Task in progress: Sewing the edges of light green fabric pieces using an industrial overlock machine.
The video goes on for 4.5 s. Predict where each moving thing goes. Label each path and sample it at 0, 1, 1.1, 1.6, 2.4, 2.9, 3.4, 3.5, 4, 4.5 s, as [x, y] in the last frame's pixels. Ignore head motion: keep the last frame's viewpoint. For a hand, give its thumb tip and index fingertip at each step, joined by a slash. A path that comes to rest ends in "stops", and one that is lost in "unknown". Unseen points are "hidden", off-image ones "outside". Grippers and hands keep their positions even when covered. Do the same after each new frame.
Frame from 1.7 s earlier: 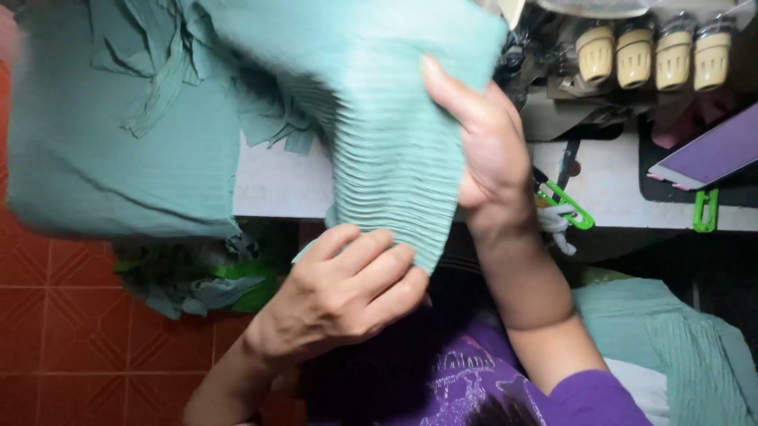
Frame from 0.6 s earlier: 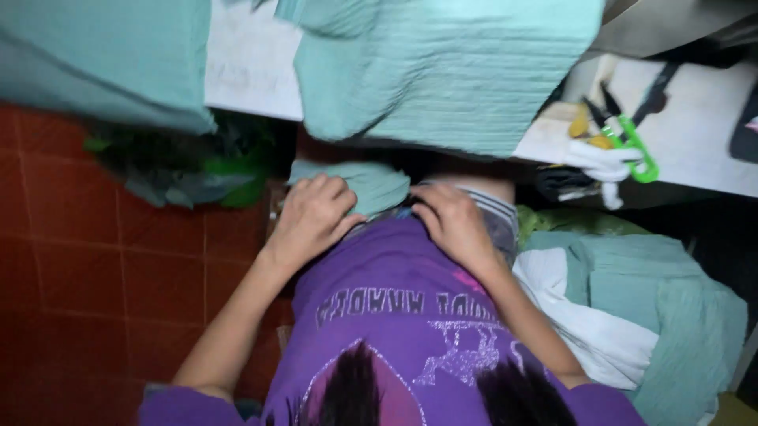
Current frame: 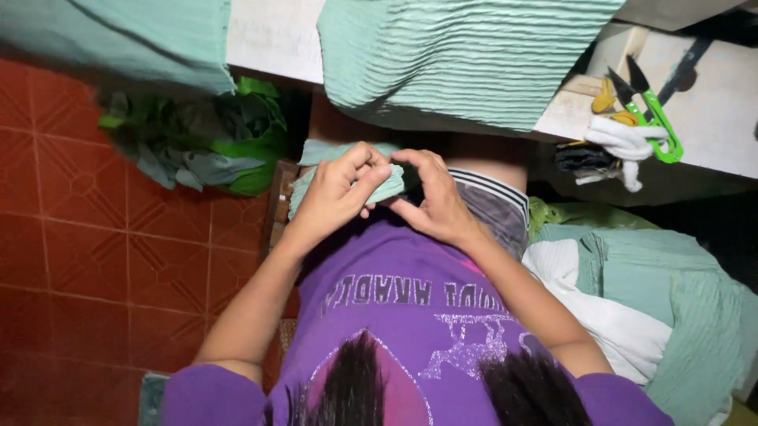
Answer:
large light green pleated fabric panel: [450, 59] [450, 59] [450, 59] [450, 59] [469, 76] [474, 86] [486, 79] outside [486, 75] [408, 21]
light green fabric strip: [373, 183] [442, 194] [449, 188] [398, 64] outside outside outside outside outside outside
left hand: [386, 169]/[388, 175] [417, 232]/[442, 176] [387, 221]/[414, 164] [322, 50]/[287, 2] outside outside outside outside outside outside
right hand: [389, 194]/[395, 154] [493, 202]/[482, 162] [546, 165]/[531, 146] [525, 119]/[517, 96] [556, 64]/[582, 42] [514, 95]/[522, 66] [522, 83]/[533, 55] [521, 84]/[535, 56] [524, 87]/[538, 54] [510, 104]/[530, 74]

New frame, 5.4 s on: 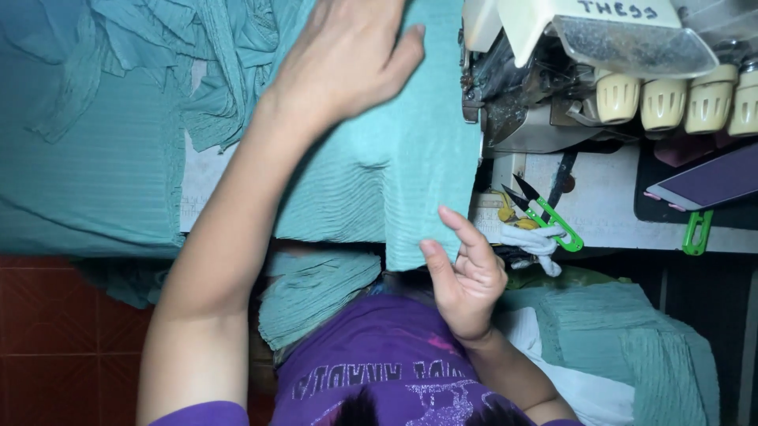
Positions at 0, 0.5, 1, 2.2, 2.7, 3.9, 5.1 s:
large light green pleated fabric panel: [391, 154] [381, 131] [370, 107] [370, 107] [370, 107] [362, 28] [374, 39]
light green fabric strip: hidden hidden hidden [345, 258] [390, 135] [440, 121] [461, 127]
right hand: [427, 242]/[449, 212] [457, 166]/[458, 134] [391, 270]/[384, 266] [421, 261]/[413, 255] [451, 127]/[453, 126] [524, 151]/[490, 137] [502, 159]/[469, 146]

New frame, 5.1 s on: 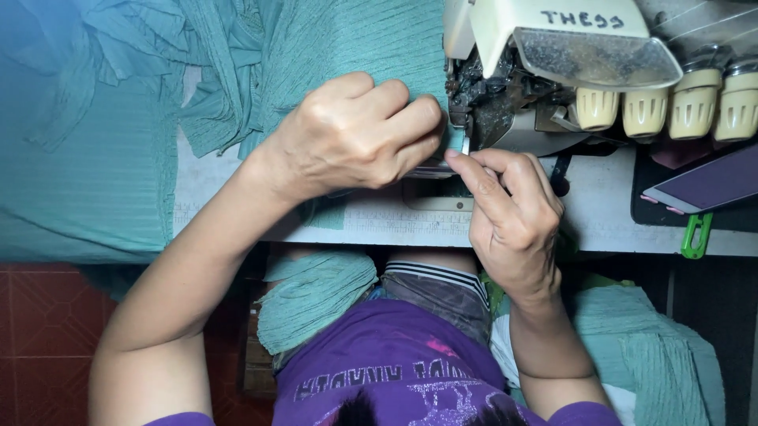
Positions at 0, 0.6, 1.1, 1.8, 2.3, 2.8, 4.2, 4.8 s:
large light green pleated fabric panel: [355, 47] [307, 45] [320, 51] [348, 44] stops
light green fabric strip: [448, 133] [410, 62] [418, 61] [368, 107] [368, 107] [368, 107] [368, 107] hidden
large light green pleated fabric panel: [83, 189] [83, 189] [83, 189] [83, 189] [83, 189] outside outside [392, 216]
left hand: [444, 119]/[410, 134] [413, 109]/[428, 62] [409, 104]/[390, 41] [212, 165]/[223, 148] [286, 297]/[268, 300] [152, 198]/[95, 204] outside/[239, 416] [435, 145]/[416, 135]
right hand: [486, 165]/[452, 153] [496, 151]/[456, 132] [468, 211]/[452, 194] [521, 219]/[520, 206] [530, 237]/[540, 214] [424, 279]/[415, 283] outside/[244, 420] [383, 263]/[387, 240]

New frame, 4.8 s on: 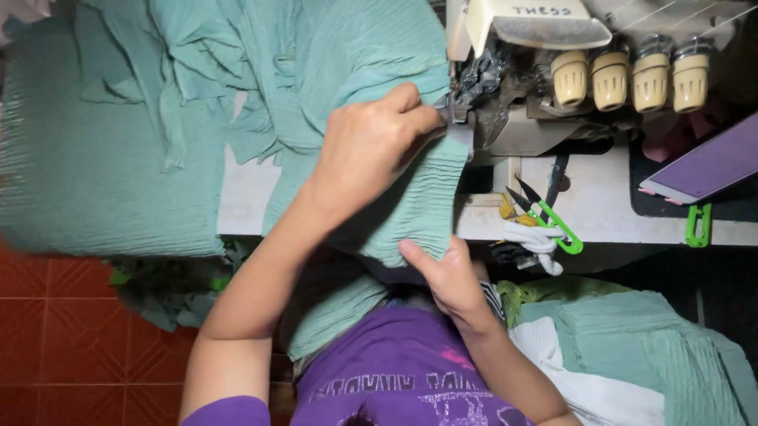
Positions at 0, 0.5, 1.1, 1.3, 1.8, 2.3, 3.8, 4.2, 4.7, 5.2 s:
large light green pleated fabric panel: [409, 207] [408, 179] [393, 200] [393, 200] [393, 200] [393, 200] [423, 211] [429, 191] [440, 186] [428, 182]
light green fabric strip: hidden hidden [340, 297] [341, 299] [343, 305] [378, 211] [439, 132] [442, 125] [421, 101] [428, 107]
left hand: [442, 127]/[427, 121] [448, 85]/[429, 74] [347, 325]/[335, 317] [345, 320]/[335, 320] [337, 299]/[339, 298] [362, 245]/[357, 198] [441, 101]/[425, 109] [444, 90]/[418, 103] [444, 151]/[430, 135] [437, 122]/[425, 119]
right hand: [402, 248]/[405, 230] [400, 258]/[399, 240] [383, 285]/[385, 280] [371, 307]/[367, 302] [359, 306]/[360, 285] [424, 269]/[409, 262] [424, 212]/[423, 186] [429, 202]/[430, 175] [428, 207]/[430, 175] [426, 209]/[427, 182]

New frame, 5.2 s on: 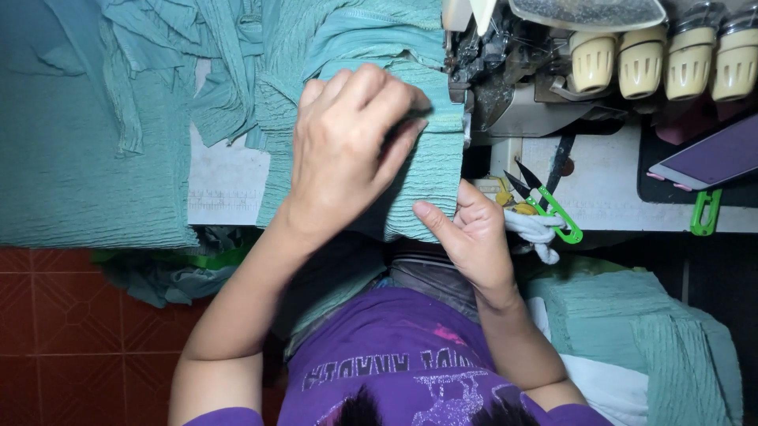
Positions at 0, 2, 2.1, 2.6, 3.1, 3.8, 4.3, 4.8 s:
large light green pleated fabric panel: [420, 172] hidden [364, 80] [335, 189] stops
light green fabric strip: hidden hidden hidden [314, 282] [332, 286] [326, 284] [443, 146] [438, 128]
right hand: [417, 206]/[419, 176] [443, 194]/[440, 182] [403, 232]/[400, 236] [344, 242]/[351, 235] [355, 277]/[355, 276] [372, 271]/[361, 265] [494, 116]/[486, 108] [525, 158]/[516, 146]

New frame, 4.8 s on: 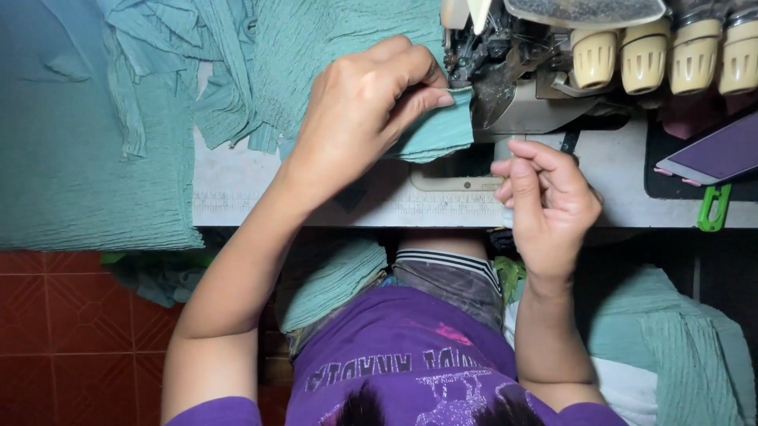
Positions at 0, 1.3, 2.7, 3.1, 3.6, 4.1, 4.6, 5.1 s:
large light green pleated fabric panel: [320, 41] [347, 31] [370, 50] [340, 75] stops
light green fabric strip: [432, 130] [447, 121] [383, 98] [383, 98] [383, 98] [383, 98] [383, 98] hidden
large light green pleated fabric panel: [95, 183] [95, 183] [95, 183] [95, 183] [95, 183] [71, 187] [138, 187] [206, 117]
left hand: [452, 94]/[434, 92] [428, 137]/[444, 93] outside [297, 287]/[308, 270] [322, 298]/[320, 283] [153, 202]/[141, 219] [73, 208]/[73, 206] [228, 320]/[237, 311]
right hand: [521, 158]/[512, 147] [504, 149]/[457, 134] [421, 242]/[406, 232] [479, 272]/[467, 263] [350, 316]/[338, 299] [344, 327]/[330, 313] [172, 213]/[170, 198] [195, 51]/[194, 3]

